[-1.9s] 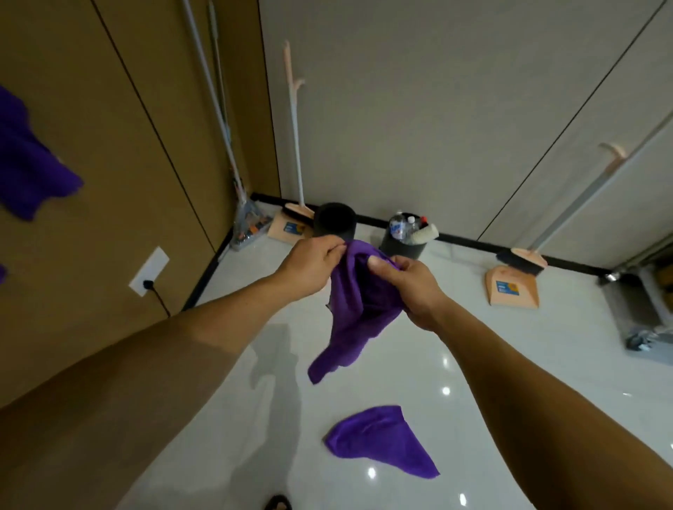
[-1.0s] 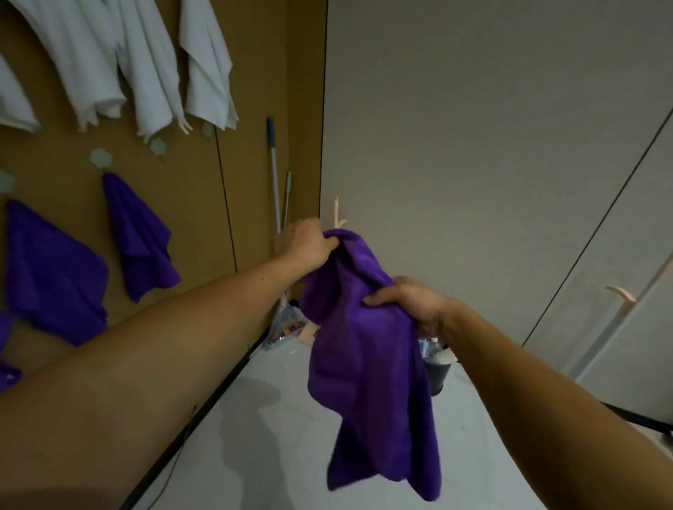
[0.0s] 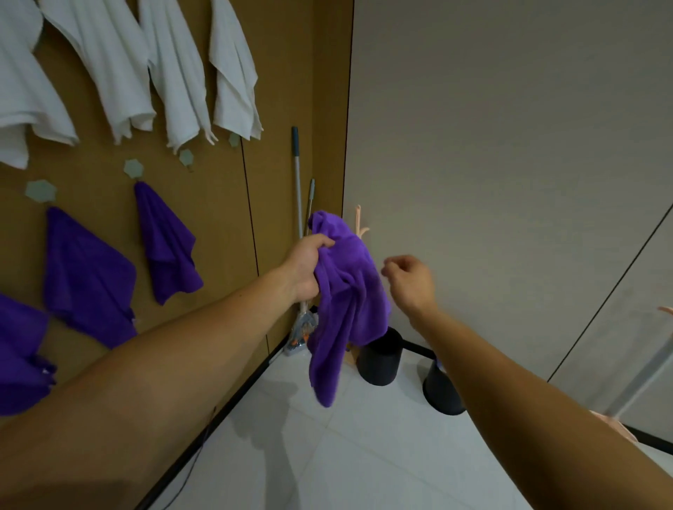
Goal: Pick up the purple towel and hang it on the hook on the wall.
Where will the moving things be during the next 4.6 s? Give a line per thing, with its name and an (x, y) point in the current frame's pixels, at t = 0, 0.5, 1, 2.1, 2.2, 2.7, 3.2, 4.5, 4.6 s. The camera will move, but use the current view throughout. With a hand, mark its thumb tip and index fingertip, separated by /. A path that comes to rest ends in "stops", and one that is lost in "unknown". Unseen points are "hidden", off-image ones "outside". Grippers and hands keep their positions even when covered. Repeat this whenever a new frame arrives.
purple towel: (345, 294) (337, 322) (340, 299) (369, 331) (361, 341) (345, 331) (280, 283) (261, 211) (257, 211)
left hand: (338, 245)/(343, 245) (328, 230)/(336, 236) (331, 229)/(334, 229) (268, 265)/(272, 271) (269, 271)/(274, 278) (232, 279)/(236, 289) (206, 248)/(203, 248) (205, 183)/(208, 179) (200, 178)/(201, 174)
right hand: (387, 266)/(379, 269) (371, 277)/(362, 302) (352, 297)/(338, 308) (405, 264)/(399, 267) (404, 278)/(403, 282) (406, 244)/(402, 253) (354, 236)/(351, 235) (266, 178)/(265, 176) (254, 185)/(252, 182)

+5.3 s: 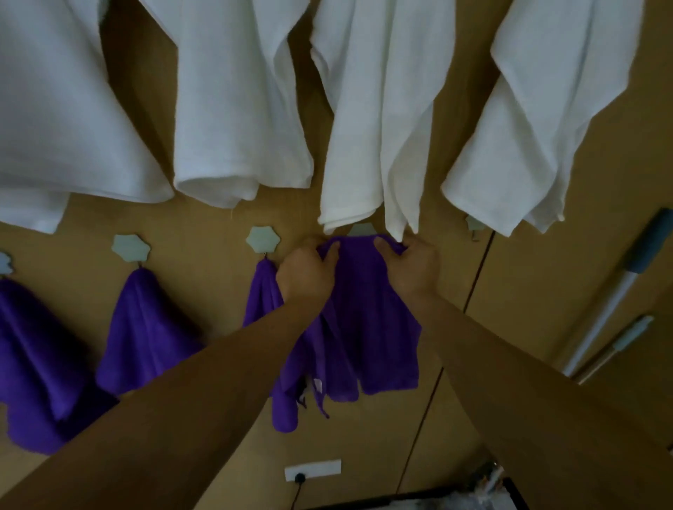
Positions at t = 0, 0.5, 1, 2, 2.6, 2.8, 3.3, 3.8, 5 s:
purple towel: (363, 315) (371, 337) (369, 346) (368, 331) (328, 481) stops
left hand: (333, 237)/(321, 243) (356, 293)/(341, 304) (355, 305)/(352, 290) (346, 398)/(339, 387) outside outside unknown
right hand: (379, 237)/(381, 250) (374, 284)/(391, 269) (369, 301)/(368, 274) (382, 361)/(390, 354) outside outside unknown

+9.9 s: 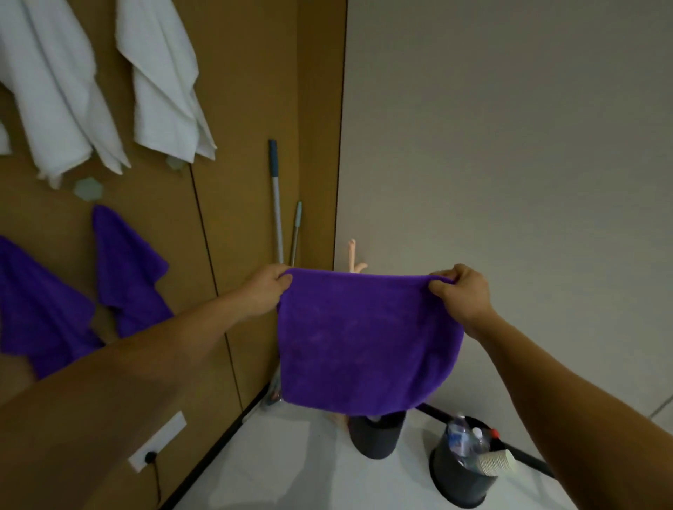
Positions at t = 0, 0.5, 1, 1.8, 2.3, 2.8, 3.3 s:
purple towel: (366, 339) (283, 275) (241, 249) (204, 223) (215, 228) (211, 229) (206, 237)
left hand: (291, 275)/(303, 280) (212, 224)/(226, 224) (208, 205)/(211, 209) (164, 189)/(165, 203) (189, 212)/(175, 202) (203, 219)/(201, 205) (199, 231)/(184, 231)
right hand: (431, 287)/(437, 285) (296, 234)/(300, 233) (242, 202)/(243, 204) (190, 174)/(199, 185) (198, 187)/(191, 182) (188, 204)/(188, 197) (192, 221)/(194, 216)

